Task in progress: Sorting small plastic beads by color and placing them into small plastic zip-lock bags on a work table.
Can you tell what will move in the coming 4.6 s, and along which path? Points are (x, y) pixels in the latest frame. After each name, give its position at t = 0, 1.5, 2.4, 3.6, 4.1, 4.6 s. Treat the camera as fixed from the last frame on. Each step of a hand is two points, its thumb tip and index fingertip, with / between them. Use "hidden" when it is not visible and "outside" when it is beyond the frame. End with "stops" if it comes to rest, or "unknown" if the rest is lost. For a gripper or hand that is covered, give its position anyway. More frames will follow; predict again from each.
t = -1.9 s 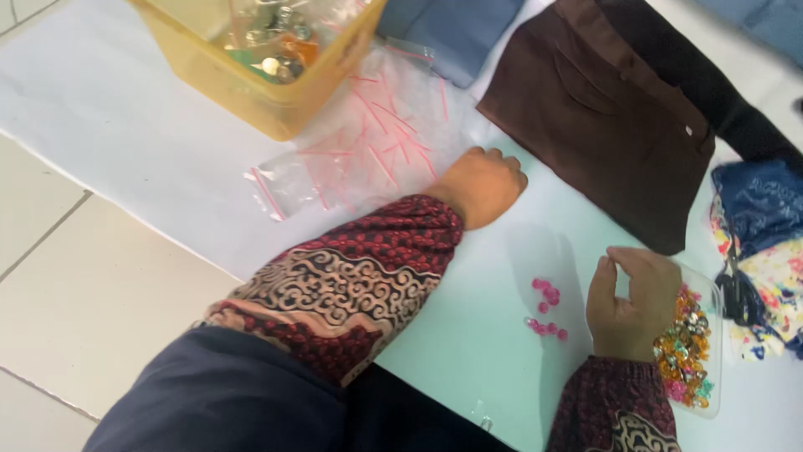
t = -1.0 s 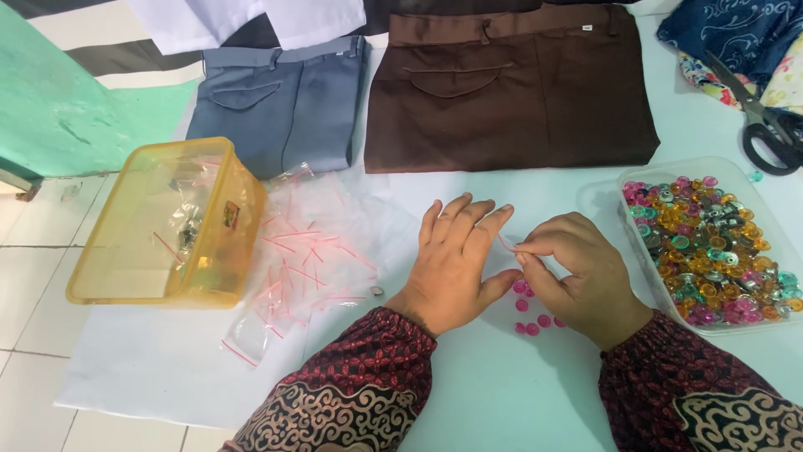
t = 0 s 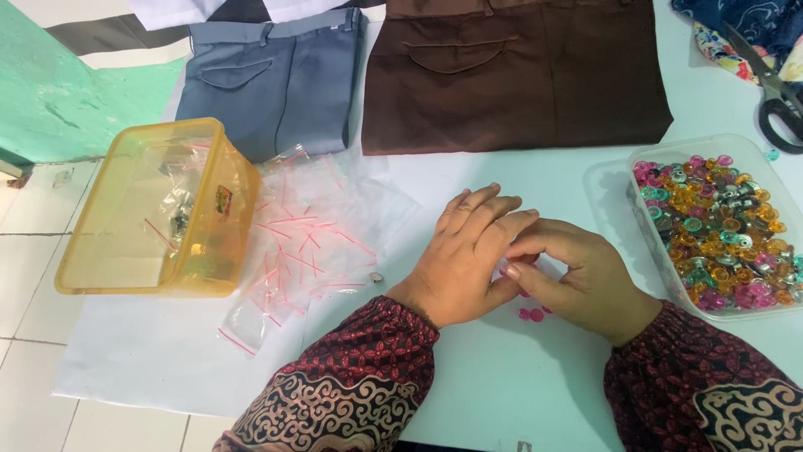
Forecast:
small clear zip-lock bag: (504, 264) (507, 264) (470, 219) (466, 223) (456, 215) (489, 250)
bunch of pink beads: (519, 276) (519, 276) (519, 276) (519, 276) (511, 260) (556, 238)
left hand: (519, 269)/(530, 213) (509, 262)/(523, 212) (493, 236)/(474, 193) (495, 235)/(478, 183) (483, 226)/(467, 175) (512, 271)/(503, 206)
right hand: (509, 265)/(507, 254) (518, 256)/(523, 264) (536, 255)/(529, 252) (539, 245)/(535, 234) (528, 284)/(511, 289) (557, 231)/(559, 240)

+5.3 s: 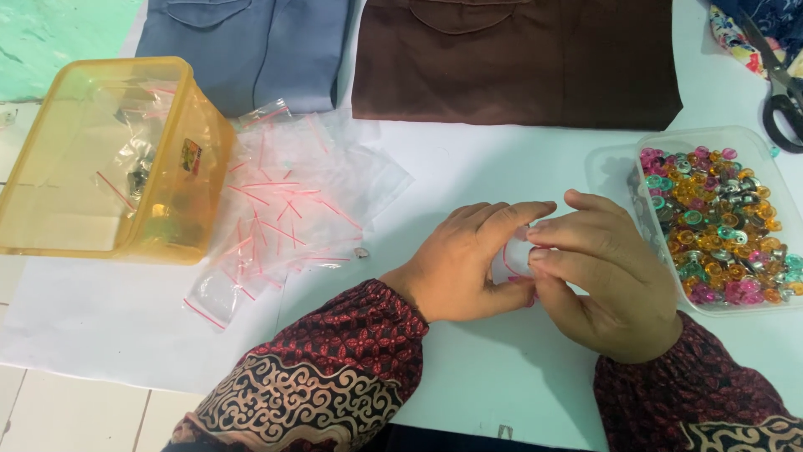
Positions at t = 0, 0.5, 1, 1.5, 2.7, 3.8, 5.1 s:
small clear zip-lock bag: (514, 257) (487, 222) (457, 186) (468, 195) (471, 204) (514, 252) (470, 206)
bunch of pink beads: (513, 231) (476, 236) (470, 226) (468, 215) hidden hidden hidden
bunch of pink beads: (539, 297) (539, 297) (519, 293) hidden (542, 293) (558, 263) hidden
left hand: (530, 287)/(548, 209) (515, 245)/(510, 169) (482, 198)/(470, 140) (496, 217)/(484, 152) (498, 222)/(487, 156) (525, 275)/(544, 209) (495, 229)/(488, 162)
right hand: (540, 260)/(539, 264) (574, 240)/(570, 243) (514, 294)/(523, 301) (516, 277)/(533, 297) (526, 316)/(510, 282) (556, 280)/(545, 274) (561, 296)/(551, 310)

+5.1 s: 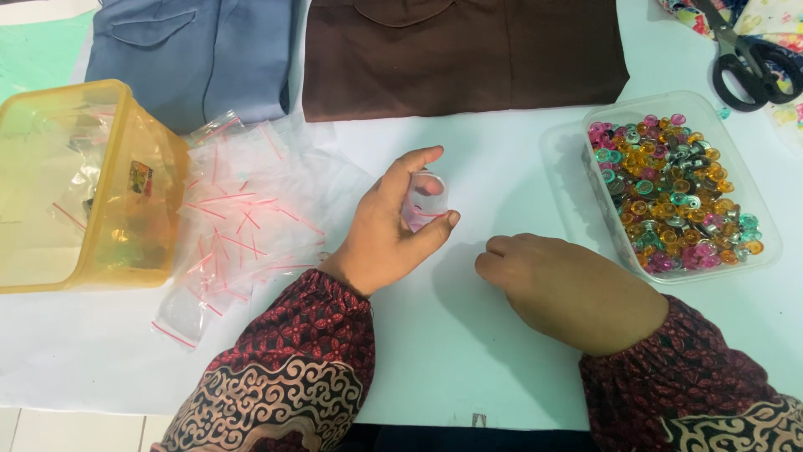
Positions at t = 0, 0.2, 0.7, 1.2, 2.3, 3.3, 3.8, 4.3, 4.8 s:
small clear zip-lock bag: (424, 201) (434, 209) (445, 218) (447, 212) (494, 169) (483, 165) (489, 170) (479, 202) (463, 207)
bunch of pink beads: hidden hidden hidden hidden (463, 206) (461, 206) (463, 210) (463, 227) (455, 194)
bunch of pink beads: hidden hidden hidden hidden (485, 207) (484, 214) (487, 217) (487, 226) (470, 194)
left hand: (452, 221)/(437, 155) (461, 232)/(449, 162) (469, 241)/(465, 171) (476, 241)/(457, 166) (469, 218)/(472, 190) (467, 215)/(471, 191) (473, 222)/(471, 193) (455, 201)/(457, 194) (435, 202)/(442, 210)
right hand: (526, 281)/(517, 295) (499, 240)/(483, 245) (477, 247)/(482, 229) (468, 238)/(475, 231) (478, 222)/(486, 185) (494, 203)/(495, 181) (498, 198)/(496, 178) (493, 203)/(492, 197) (495, 196)/(485, 202)

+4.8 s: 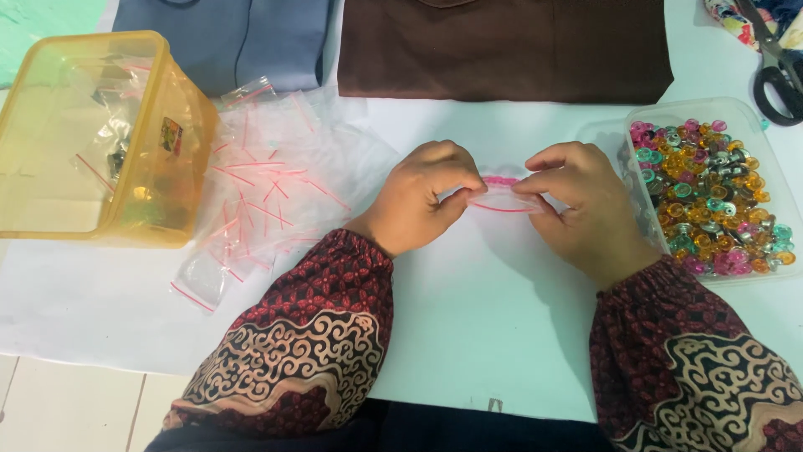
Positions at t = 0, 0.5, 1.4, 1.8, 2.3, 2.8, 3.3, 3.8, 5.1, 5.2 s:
small clear zip-lock bag: (499, 195) (495, 227) (496, 221) (490, 223) (480, 228) (470, 229) (492, 223) (429, 303) hidden hidden
bunch of pink beads: (492, 181) (485, 193) (486, 191) (483, 193) (477, 213) (469, 218) (489, 208) hidden hidden hidden
bunch of pink beads: (508, 182) (503, 202) (502, 201) (495, 204) (480, 206) (465, 213) (483, 219) hidden hidden hidden
left hand: (472, 186)/(480, 194) (463, 234)/(475, 232) (474, 249)/(474, 236) (473, 256)/(469, 253) (461, 284)/(458, 273) (454, 265)/(446, 290) (467, 266)/(474, 272) (393, 349)/(393, 346) outside outside
right hand: (531, 186)/(521, 191) (528, 223)/(519, 222) (503, 248)/(501, 229) (500, 248)/(500, 230) (510, 261)/(486, 264) (489, 295)/(484, 274) (507, 276)/(502, 271) (462, 341)/(455, 313) (61, 168)/(25, 149) (100, 228)/(84, 209)

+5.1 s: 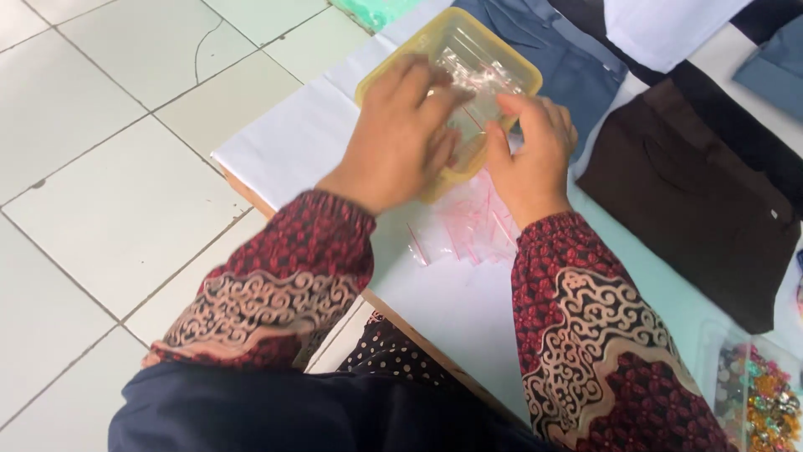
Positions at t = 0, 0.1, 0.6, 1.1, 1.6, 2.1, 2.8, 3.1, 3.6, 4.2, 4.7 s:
teal bead: hidden hidden hidden hidden hidden hidden (785, 401) (772, 384) (767, 375) (756, 386) (650, 349)
left hand: (449, 129)/(468, 92) (482, 215)/(493, 188) (519, 446)/(561, 399) outside/(711, 439) (764, 436)/outside (752, 429)/(793, 375) (786, 411)/(802, 397) (779, 391)/(785, 382) (774, 380)/(778, 375) (764, 391)/(779, 389) (654, 354)/(666, 349)
right hand: (495, 125)/(500, 105) (498, 180)/(500, 163) (586, 391)/(572, 380) outside outside outside/(792, 404) (797, 405)/outside (800, 401)/outside (765, 383)/(764, 375) outside/(797, 384) (696, 401)/(681, 401)

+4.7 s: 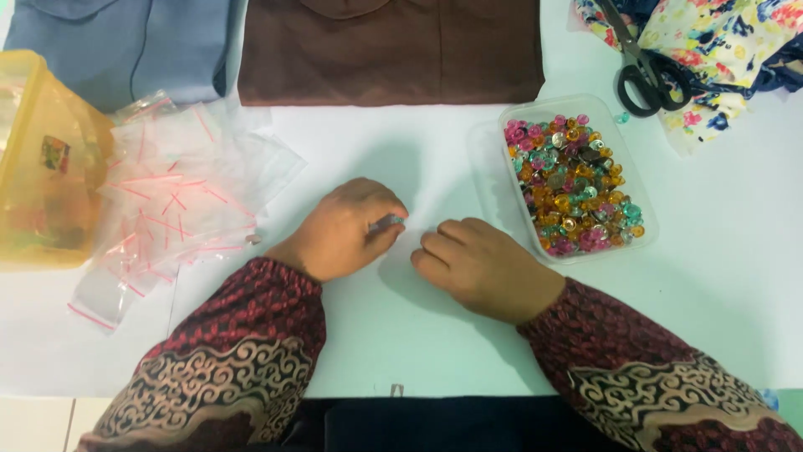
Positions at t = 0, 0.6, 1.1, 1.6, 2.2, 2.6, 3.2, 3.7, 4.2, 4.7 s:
teal bead: (397, 221) (411, 235) (423, 239) stops
left hand: (399, 225)/(399, 213) (403, 235)/(404, 233) (408, 238)/(409, 233) (415, 223)/(416, 214) (416, 227)/(418, 219) (522, 183)/(518, 183) (512, 170)/(530, 160) (500, 188)/(501, 194) (390, 268)/(387, 271) (387, 261)/(383, 261)
right hand: (435, 252)/(428, 262) (418, 253)/(416, 252) (505, 194)/(500, 177) (547, 174)/(533, 155) (556, 163)/(541, 149) (562, 170)/(543, 151) (585, 158)/(574, 144) (583, 189)/(564, 195) (421, 269)/(421, 282) (401, 274)/(403, 276)

